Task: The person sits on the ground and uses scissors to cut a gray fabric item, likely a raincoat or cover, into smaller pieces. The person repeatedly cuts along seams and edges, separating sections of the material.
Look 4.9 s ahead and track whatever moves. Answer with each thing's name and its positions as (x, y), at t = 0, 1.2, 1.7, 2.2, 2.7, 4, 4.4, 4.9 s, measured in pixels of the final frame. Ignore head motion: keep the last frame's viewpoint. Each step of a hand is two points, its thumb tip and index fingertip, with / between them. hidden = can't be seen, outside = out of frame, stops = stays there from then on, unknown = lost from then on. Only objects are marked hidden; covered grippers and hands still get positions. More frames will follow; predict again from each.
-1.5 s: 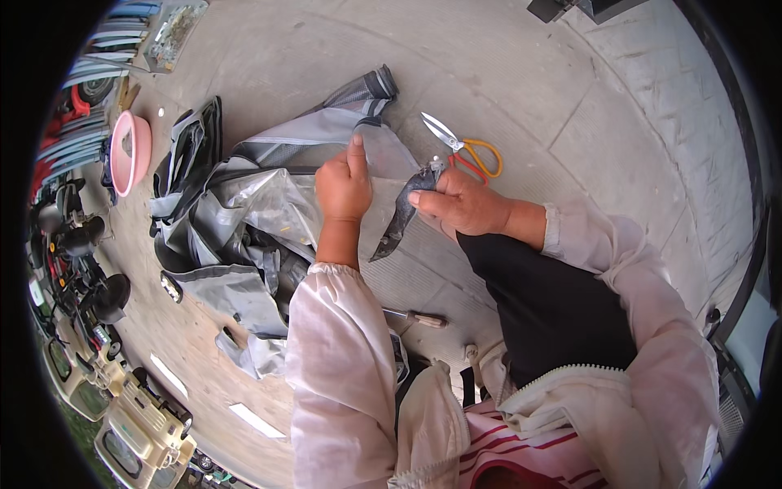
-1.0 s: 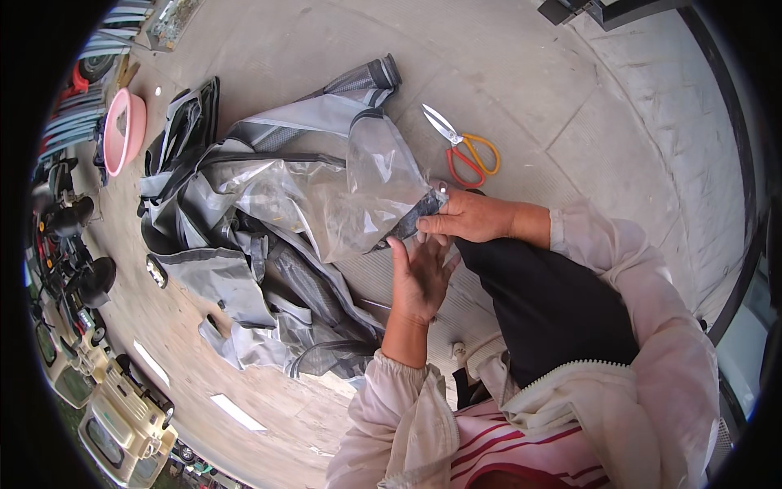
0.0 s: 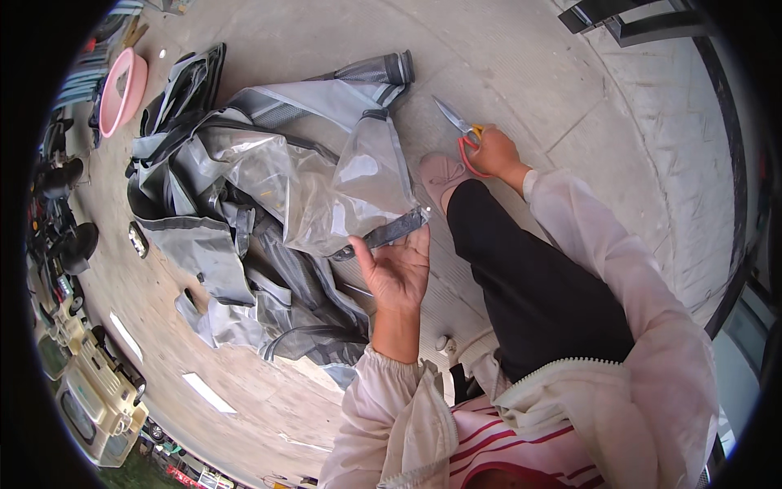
scissors with red and yellow handles: (469, 133) (641, 281) (508, 257) (492, 246) (481, 242) (491, 263) (509, 265) (502, 271)
gray fabric cover with clear plastic panels: (263, 208) (274, 276) (273, 242) (279, 247) (290, 252) (261, 283) (261, 290) (264, 302)
left hand: (361, 233)/(388, 210) (415, 215)/(409, 216) (411, 229)/(414, 224) (428, 239)/(426, 233) (433, 246)/(429, 242) (406, 256)/(412, 248) (425, 243)/(422, 243) (430, 263)/(426, 258)
right hand: (473, 147)/(484, 137) (661, 314)/(601, 301) (492, 251)/(512, 262) (480, 243)/(512, 244) (479, 247)/(509, 221) (487, 258)/(519, 250) (507, 259)/(534, 253) (492, 257)/(524, 263)

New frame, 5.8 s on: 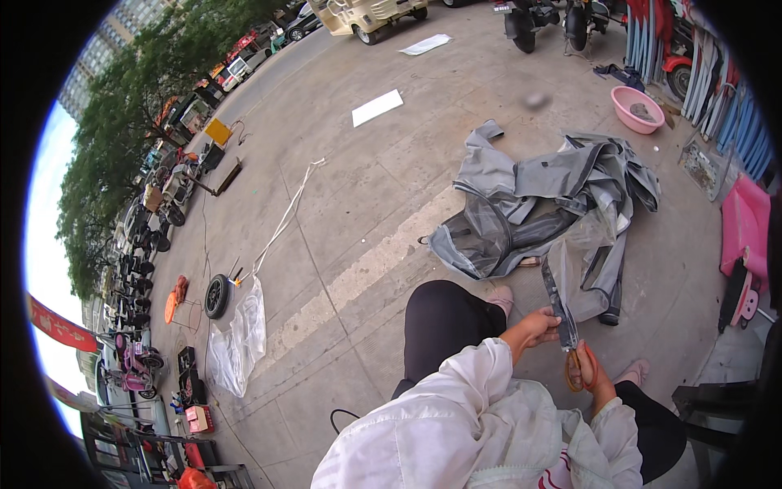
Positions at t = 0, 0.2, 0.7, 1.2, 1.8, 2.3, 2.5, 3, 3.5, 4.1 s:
scissors with red and yellow handles: (577, 346) (575, 344) (574, 345) (571, 345) (558, 333) (551, 336) (552, 335) (560, 326) (563, 326) (570, 323)
gray fabric cover with clear plastic panels: (558, 211) (557, 212) (560, 213) (566, 222) (571, 229) stops
left hand: (560, 318)/(563, 315) (561, 322)/(564, 318) (556, 320)/(560, 320) (546, 312)/(544, 310) (537, 319)/(541, 312) (537, 315)/(539, 311) (538, 315)/(542, 310) (540, 322)/(546, 317) (544, 329)/(552, 323) (548, 337)/(557, 332)
right hand: (583, 340)/(572, 362) (582, 337)/(571, 359) (577, 338)/(569, 360) (571, 341)/(566, 365) (559, 328)/(548, 356) (556, 334)/(542, 361) (555, 332)/(540, 359) (566, 321)/(544, 344) (570, 320)/(551, 345) (580, 315)/(553, 336)

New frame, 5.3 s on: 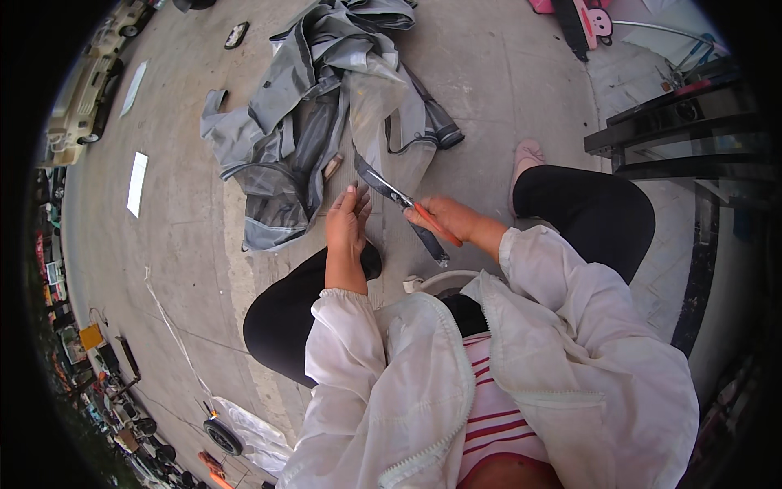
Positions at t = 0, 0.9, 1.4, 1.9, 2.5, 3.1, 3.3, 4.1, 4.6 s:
scissors with red and yellow handles: (415, 207) (420, 203) (417, 200) (420, 192) (429, 183) (455, 188) (457, 198) (454, 215) (446, 222)
left hand: (352, 190)/(358, 186) (372, 184)/(360, 164) (378, 185)/(368, 162) (392, 186)/(376, 154) (407, 198)/(391, 167) (371, 160)/(389, 159) (366, 148)/(384, 148) (367, 176)/(372, 172) (362, 179)/(365, 172)
right hand: (405, 214)/(426, 225) (414, 203)/(428, 233) (412, 198)/(432, 230) (416, 185)/(424, 219) (422, 185)/(437, 208) (446, 198)/(461, 204) (448, 210)/(468, 209) (450, 223)/(469, 234) (441, 228)/(463, 241)

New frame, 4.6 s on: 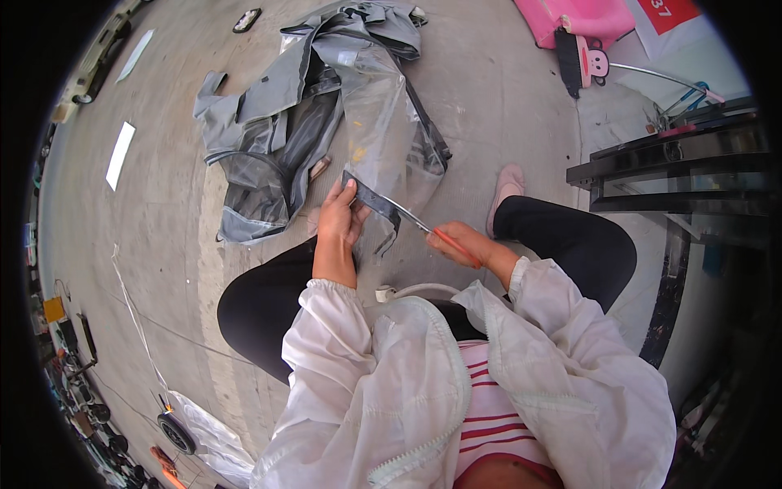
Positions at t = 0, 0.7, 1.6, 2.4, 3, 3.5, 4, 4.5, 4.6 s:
scissors with red and yellow handles: (431, 232) (423, 222) (415, 214) (415, 216) (463, 209) (493, 190) (447, 229) (431, 243) (428, 244)
gray fabric cover with clear plastic panels: (326, 116) (325, 119) (325, 121) (327, 120) (321, 102) (333, 93) (324, 108) (325, 123) (325, 125)
left hand: (353, 181)/(356, 174) (364, 181)/(367, 171) (375, 188)/(369, 175) (385, 193)/(382, 185) (397, 127)/(411, 122) (385, 98)/(400, 93) (300, 122)/(300, 132) (384, 190)/(367, 170) (386, 197)/(365, 175)
right hand: (426, 237)/(445, 253) (419, 226)/(437, 246) (409, 216)/(433, 240) (411, 216)/(430, 243) (477, 209)/(485, 239) (513, 190)/(498, 225) (445, 232)/(454, 250) (425, 253)/(439, 261) (420, 256)/(436, 263)

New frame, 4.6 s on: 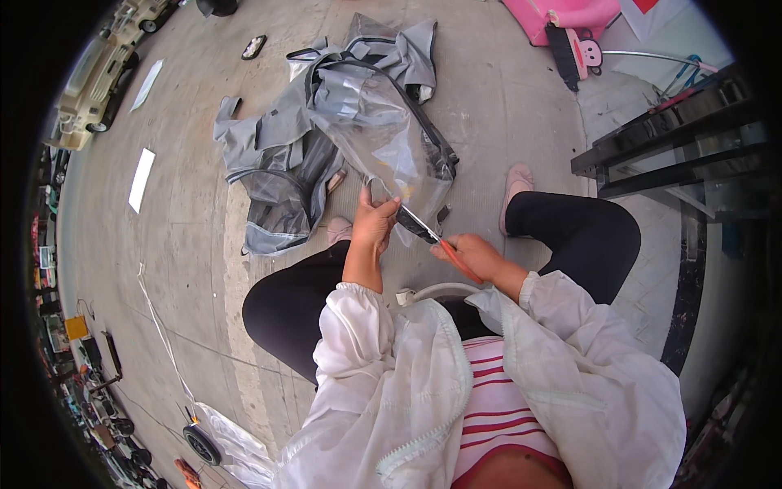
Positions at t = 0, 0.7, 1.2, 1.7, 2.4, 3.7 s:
scissors with red and yellow handles: (440, 241) (426, 253) (416, 257) (412, 251) (423, 229) (430, 229)
gray fabric cover with clear plastic panels: (336, 137) (340, 141) (341, 139) (340, 142) (321, 137) (304, 139)
left hand: (397, 199)/(377, 181) (395, 216)/(375, 193) (386, 225)/(368, 200) (389, 227)/(374, 202) (384, 218)/(371, 202) (393, 206)/(374, 194)
right hand: (433, 251)/(450, 259) (429, 236)/(427, 273) (419, 238)/(414, 273) (409, 238)/(409, 265) (418, 234)/(438, 253) (425, 236)/(446, 249)

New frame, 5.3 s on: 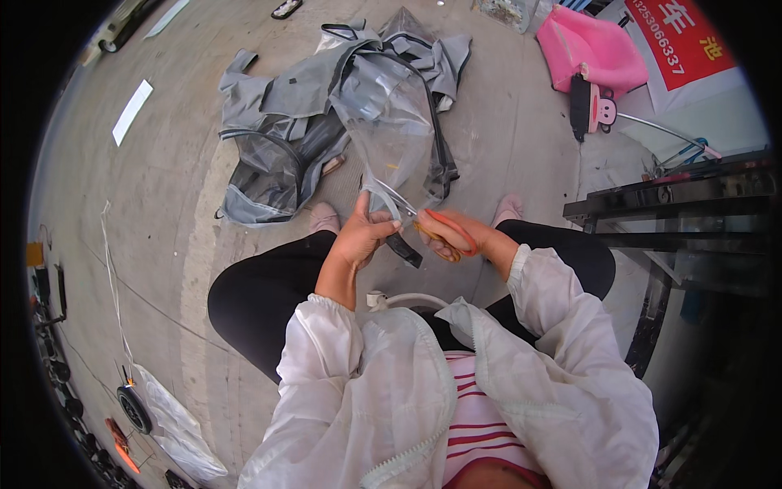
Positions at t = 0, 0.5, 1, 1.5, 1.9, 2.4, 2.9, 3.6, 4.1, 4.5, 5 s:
scissors with red and yellow handles: (418, 215) (435, 210) (443, 220) (423, 213) (428, 216) (434, 216) (433, 221) (418, 230) (411, 224) (412, 216) (426, 210)
left hand: (398, 226)/(371, 190) (359, 194)/(362, 195) (368, 190)/(371, 194) (361, 183)/(361, 165) (357, 189)/(355, 166) (358, 193)/(358, 169) (362, 196)/(361, 173) (379, 204)/(368, 171) (388, 207)/(372, 173) (393, 212)/(376, 175) (349, 179)/(392, 179)
right hand: (420, 210)/(437, 242) (431, 218)/(459, 231) (440, 225)/(466, 242) (429, 211)/(446, 236) (427, 220)/(450, 235) (432, 229)/(443, 229) (428, 236)/(443, 235) (418, 226)/(439, 257) (411, 221)/(422, 254) (410, 214)/(426, 248) (426, 205)/(444, 239)

